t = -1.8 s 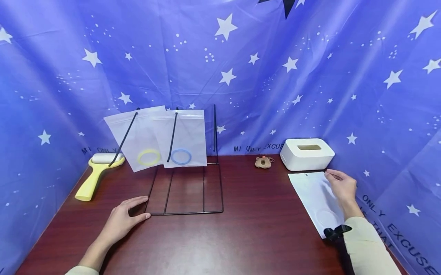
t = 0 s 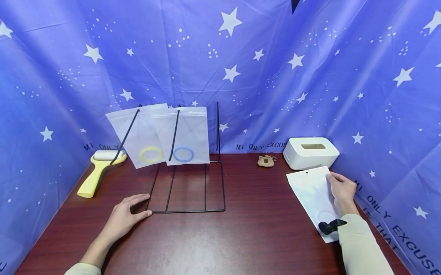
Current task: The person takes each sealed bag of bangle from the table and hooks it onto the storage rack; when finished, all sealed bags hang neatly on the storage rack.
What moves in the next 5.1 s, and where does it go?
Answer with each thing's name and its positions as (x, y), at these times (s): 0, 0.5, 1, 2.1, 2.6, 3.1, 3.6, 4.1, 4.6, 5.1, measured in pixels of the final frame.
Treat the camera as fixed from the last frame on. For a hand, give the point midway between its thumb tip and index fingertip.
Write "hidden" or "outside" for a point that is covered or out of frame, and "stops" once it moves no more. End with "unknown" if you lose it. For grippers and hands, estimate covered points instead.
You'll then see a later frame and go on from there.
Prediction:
white sealed bag with a pale bangle: (322, 201) (317, 197) (312, 196) (289, 188) (279, 182) (273, 181) (266, 186) (251, 198) (235, 202) (223, 193)
right hand: (334, 174) (332, 168) (331, 165) (318, 158) (313, 156) (310, 153) (302, 156) (288, 164) (270, 168) (258, 162)

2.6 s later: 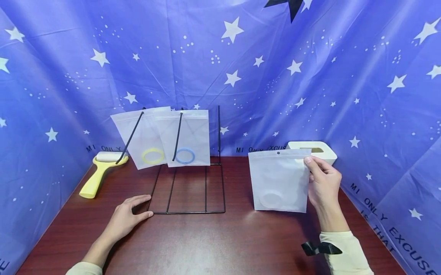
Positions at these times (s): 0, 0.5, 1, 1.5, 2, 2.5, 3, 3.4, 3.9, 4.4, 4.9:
white sealed bag with a pale bangle: (279, 181) (273, 178) (265, 182) (250, 189) (234, 193) (222, 186) (220, 181) (220, 174) (218, 163) (218, 153) (219, 146)
right hand: (311, 158) (308, 155) (301, 157) (287, 165) (270, 168) (258, 163) (255, 157) (252, 149) (249, 138) (246, 128) (246, 122)

